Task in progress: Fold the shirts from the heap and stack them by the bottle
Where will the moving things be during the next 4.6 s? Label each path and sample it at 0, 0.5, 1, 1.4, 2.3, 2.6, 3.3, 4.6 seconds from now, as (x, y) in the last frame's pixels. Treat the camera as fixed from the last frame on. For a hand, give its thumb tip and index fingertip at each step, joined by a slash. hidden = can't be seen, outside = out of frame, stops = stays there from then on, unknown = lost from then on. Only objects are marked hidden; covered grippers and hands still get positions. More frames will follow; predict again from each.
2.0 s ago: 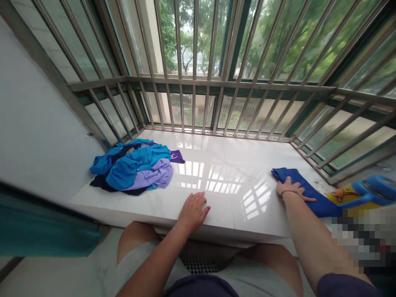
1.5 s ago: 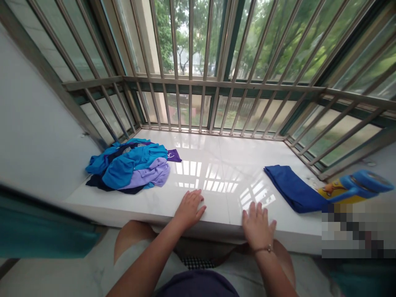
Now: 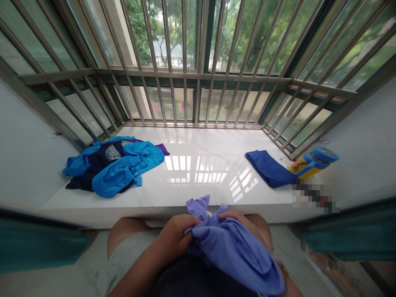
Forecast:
lavender printed T-shirt: (229, 244) (200, 180) (213, 154) (190, 204) (192, 200) (196, 202) (198, 187) (197, 193)
left hand: (201, 232)/(205, 233) (154, 129)/(157, 135) (134, 134)/(137, 133) (145, 205)/(151, 202) (168, 180)/(166, 179) (159, 188)/(156, 191) (157, 147)/(150, 147) (176, 180)/(179, 173)
right hand: (225, 230)/(217, 219) (253, 155)/(253, 153) (266, 185)/(270, 177) (229, 259)/(212, 241) (226, 190)/(228, 189) (240, 200)/(243, 202) (246, 146)/(249, 149) (211, 194)/(212, 184)

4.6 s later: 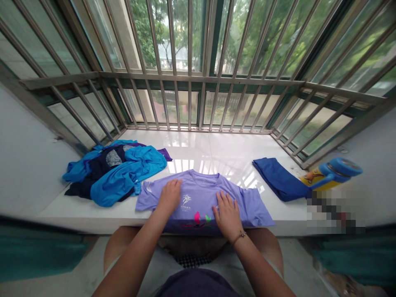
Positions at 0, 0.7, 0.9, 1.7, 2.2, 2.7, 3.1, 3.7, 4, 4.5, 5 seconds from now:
left hand: (178, 188)/(182, 180) (190, 174)/(190, 173) (186, 172)/(186, 173) (189, 173)/(187, 173) (188, 175)/(190, 172) (186, 171)/(188, 171) (185, 170)/(185, 169) (184, 169)/(183, 172) (185, 172)/(191, 168) (193, 176)/(192, 177) (189, 173)/(187, 173)
right hand: (216, 206)/(217, 194) (221, 178)/(221, 178) (222, 177)/(221, 175) (262, 200)/(264, 202) (216, 174)/(219, 172) (219, 171)/(220, 173) (218, 167)/(220, 171) (221, 170)/(221, 173) (220, 174)/(218, 175) (218, 174)/(219, 178) (216, 171)/(219, 177)

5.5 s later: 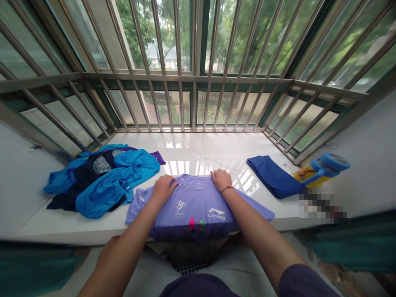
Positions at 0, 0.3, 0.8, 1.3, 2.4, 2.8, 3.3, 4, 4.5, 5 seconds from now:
lavender printed T-shirt: (197, 206) (196, 207) (196, 205) (196, 206) (197, 206) (196, 206) (195, 205) (196, 204) (199, 199) (201, 197)
left hand: (176, 182)/(174, 181) (171, 179)/(169, 182) (167, 174)/(168, 177) (162, 177)/(160, 181) (181, 180)/(182, 176) (182, 181)/(183, 175) (185, 183)/(188, 175) (181, 184)/(182, 173) (187, 173)/(186, 163) (188, 171)/(188, 162)
right hand: (211, 172)/(214, 176) (211, 172)/(214, 176) (212, 172)/(214, 176) (212, 172)/(214, 176) (212, 172)/(214, 177) (198, 175)/(201, 177) (193, 181)/(193, 177) (214, 183)/(216, 172) (215, 173)/(216, 164) (229, 167)/(228, 161)

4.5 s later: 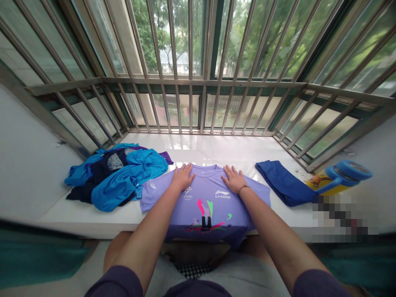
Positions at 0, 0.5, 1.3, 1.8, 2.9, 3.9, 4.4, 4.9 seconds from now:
left hand: (194, 174)/(194, 165) (195, 172)/(195, 163) (201, 167)/(199, 160) (220, 177)/(222, 170) (219, 177)/(219, 170) (218, 167)/(218, 169) (217, 169)/(221, 167) (221, 170)/(222, 168)
right hand: (222, 176)/(224, 167) (236, 170)/(236, 164) (261, 174)/(262, 176) (261, 172)/(263, 174) (237, 173)/(238, 172) (225, 175)/(227, 173) (226, 176)/(229, 171) (224, 174)/(230, 168)

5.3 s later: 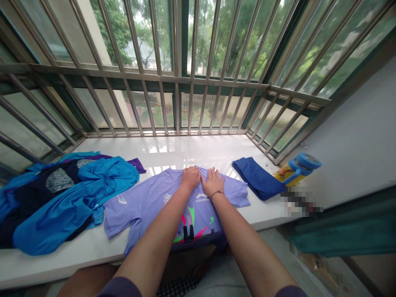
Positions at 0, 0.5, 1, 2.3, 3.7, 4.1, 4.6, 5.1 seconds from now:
lavender printed T-shirt: (186, 206) (186, 207) (186, 206) (186, 206) (183, 208) (183, 207) (181, 208) (178, 208)
right hand: (202, 176)/(210, 169) (203, 176)/(210, 168) (200, 179)/(201, 170) (203, 179)/(206, 170) (246, 183)/(245, 183) (238, 184)/(239, 187) (225, 202)/(229, 207) (208, 236)/(205, 235)

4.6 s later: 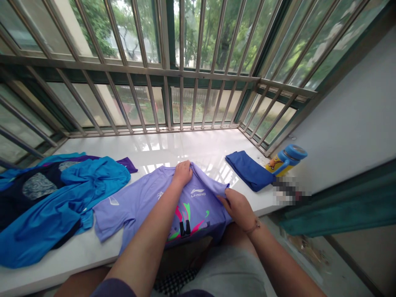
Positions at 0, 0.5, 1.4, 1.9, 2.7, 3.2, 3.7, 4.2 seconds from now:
right hand: (219, 195)/(223, 200) (203, 230)/(200, 229) (216, 196)/(218, 197) (184, 226)/(187, 223) (215, 194)/(218, 193) (215, 190)/(217, 191) (206, 203)/(208, 198) (196, 220)/(195, 220)

